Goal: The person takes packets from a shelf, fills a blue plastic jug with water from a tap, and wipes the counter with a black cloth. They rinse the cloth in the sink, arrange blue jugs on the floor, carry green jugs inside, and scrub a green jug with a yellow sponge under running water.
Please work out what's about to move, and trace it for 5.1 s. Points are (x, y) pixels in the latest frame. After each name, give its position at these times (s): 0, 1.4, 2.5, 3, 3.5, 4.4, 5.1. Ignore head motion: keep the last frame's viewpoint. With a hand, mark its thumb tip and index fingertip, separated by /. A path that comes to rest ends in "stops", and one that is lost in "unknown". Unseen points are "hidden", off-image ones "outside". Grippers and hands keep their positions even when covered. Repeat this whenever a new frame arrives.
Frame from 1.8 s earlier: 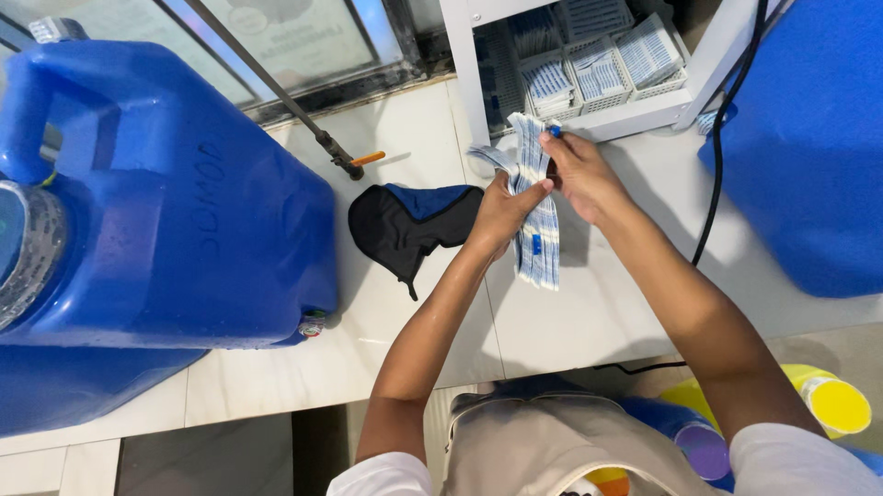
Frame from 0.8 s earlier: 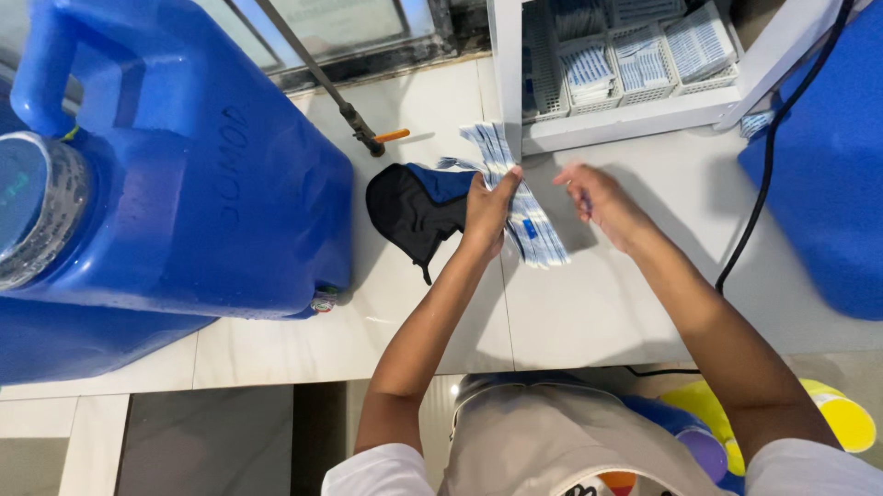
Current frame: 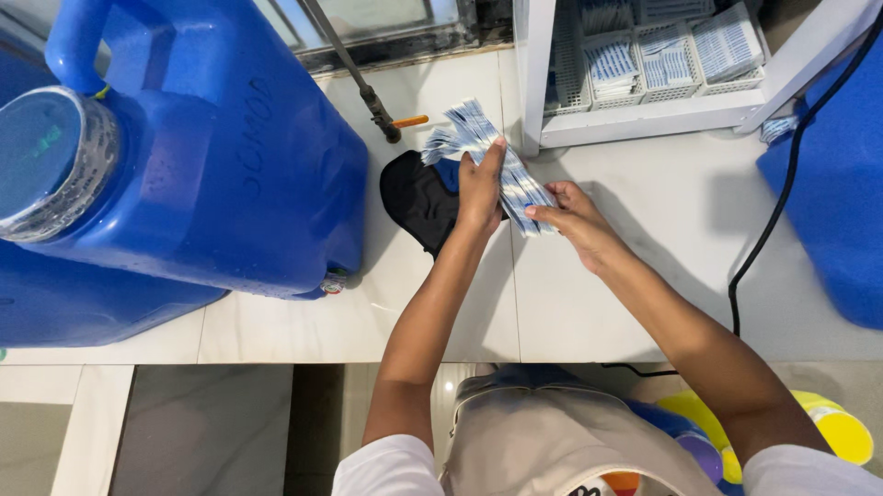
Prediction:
bundle of white and blue packets: (497, 168) (498, 136) (591, 89) hidden hidden hidden hidden
small blue plastic seal bands: hidden (568, 209) (650, 221) (646, 234) (641, 236) (646, 223) (660, 205)
left hand: (502, 142)/(499, 144) (479, 103)/(475, 105) (609, 59)/(579, 66) (576, 10)/(545, 13) (576, 18)/(547, 14) outside (624, 92)/(601, 69)
right hand: (531, 211)/(540, 190) (549, 192)/(553, 183) (628, 244)/(629, 180) (621, 248)/(629, 195) (618, 249)/(619, 203) (619, 237)/(622, 197) (637, 223)/(637, 185)

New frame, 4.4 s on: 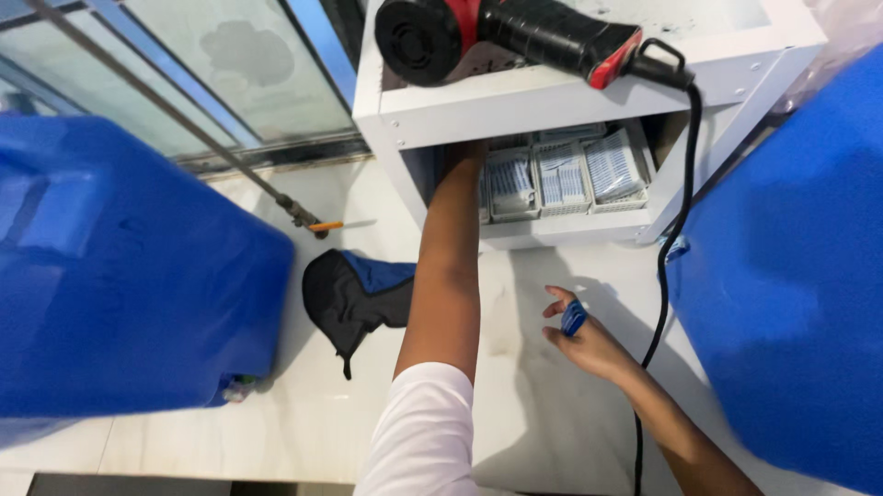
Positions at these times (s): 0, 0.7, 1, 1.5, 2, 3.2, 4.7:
small blue plastic seal bands: (573, 318) (587, 300) (585, 294) hidden hidden hidden hidden
black and blue cloth: (355, 296) (355, 296) (355, 296) (355, 296) (355, 296) (355, 296) (493, 405)
left hand: (490, 107)/(469, 95) (545, 191)/(524, 169) (544, 167)/(529, 147) (571, 304)/(575, 282) (419, 335)/(428, 321) (200, 448)/(212, 426) (372, 370)/(387, 352)
right hand: (546, 333)/(550, 291) (565, 318)/(566, 278) (560, 312)/(559, 274) (558, 305)/(550, 279) (390, 331)/(393, 292) (291, 430)/(294, 423) (438, 386)/(471, 362)

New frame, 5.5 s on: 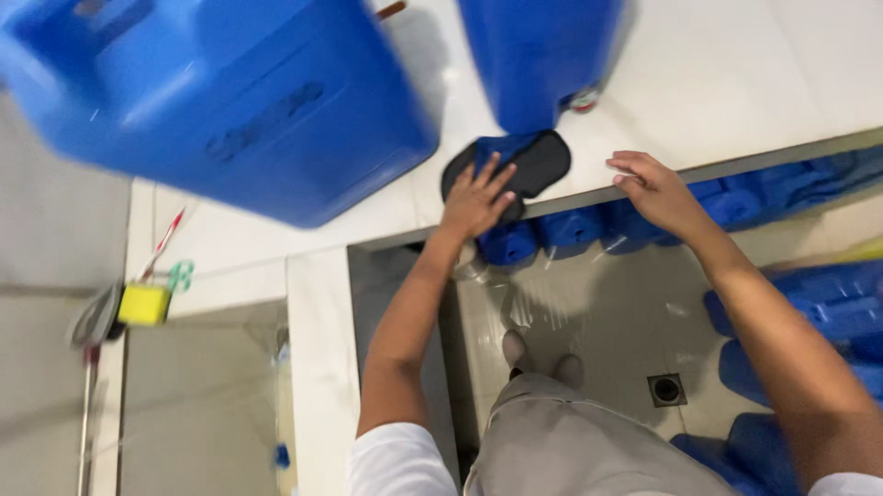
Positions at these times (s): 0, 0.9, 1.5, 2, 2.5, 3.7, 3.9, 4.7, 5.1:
black and blue cloth: (506, 169) (293, 262) (247, 231) hidden hidden hidden hidden hidden hidden
left hand: (514, 194)/(514, 162) (270, 253)/(254, 236) (382, 226)/(375, 206) (807, 240)/(815, 222) outside outside outside outside outside
right hand: (618, 180)/(609, 164) (547, 255)/(541, 245) (625, 258)/(619, 244) outside outside outside outside outside outside

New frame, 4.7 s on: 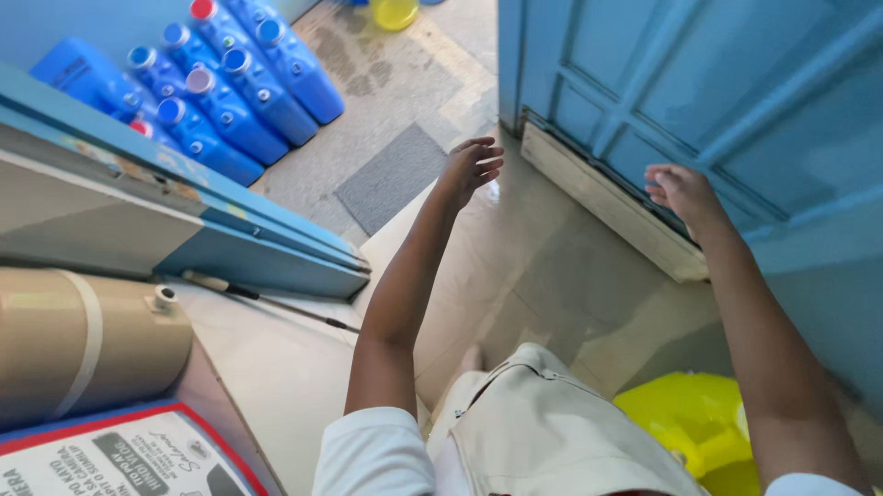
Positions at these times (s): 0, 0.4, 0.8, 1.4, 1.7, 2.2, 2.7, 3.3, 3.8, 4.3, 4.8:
left hand: (485, 143)/(495, 132) (360, 100)/(365, 93) (351, 27)/(358, 24) outside outside outside outside outside outside outside outside
right hand: (654, 168)/(640, 167) (470, 94)/(462, 98) (417, 15)/(412, 24) outside outside outside outside outside outside outside outside

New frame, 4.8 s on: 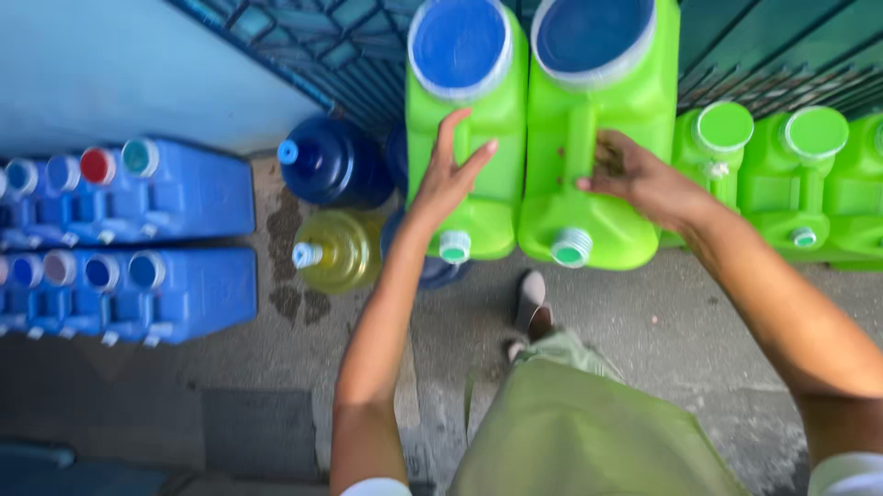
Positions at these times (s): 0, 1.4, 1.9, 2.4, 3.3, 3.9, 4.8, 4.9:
green jug with blue cap: (465, 131) outside outside outside outside outside outside outside
green jug with dark blue cap: (597, 124) (341, 317) (262, 326) (65, 495) outside outside outside outside
green jug with green cap: (709, 165) (598, 192) (429, 112) (271, 321) outside outside outside outside
left hand: (494, 153)/(467, 113) (256, 445)/(225, 458) outside/(211, 479) outside outside outside outside outside
right hand: (581, 182)/(576, 142) (573, 172)/(574, 174) (394, 140)/(405, 128) unknown

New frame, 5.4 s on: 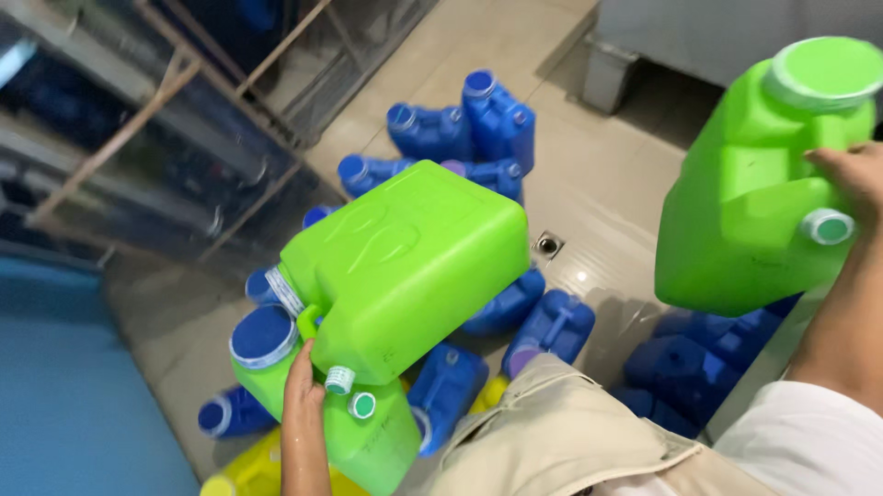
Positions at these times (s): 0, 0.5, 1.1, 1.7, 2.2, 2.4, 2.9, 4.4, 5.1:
green jug with blue cap: (324, 406) (348, 317) (420, 199) (407, 114) (366, 27) (387, 15) (443, 44) outside outside
green jug with dark blue cap: (403, 265) (450, 177) (548, 110) (520, 21) outside outside (503, 28) (518, 42) (518, 42)
green jug with green cap: (763, 179) (769, 157) (708, 151) (617, 71) (546, 45) (549, 56) (557, 104) outside outside
left hand: (315, 322)/(332, 316) (352, 256)/(364, 253) (451, 160)/(454, 167) (432, 80)/(433, 90) (413, 15)/(396, 22) (451, 26)/(433, 23) (500, 60)/(487, 58) outside outside
right hand: (806, 146)/(810, 146) (833, 120)/(844, 129) (723, 89)/(727, 99) (624, 26)/(634, 24) (535, 17)/(550, 14) (538, 26)/(552, 26) (541, 66)/(553, 67) unknown

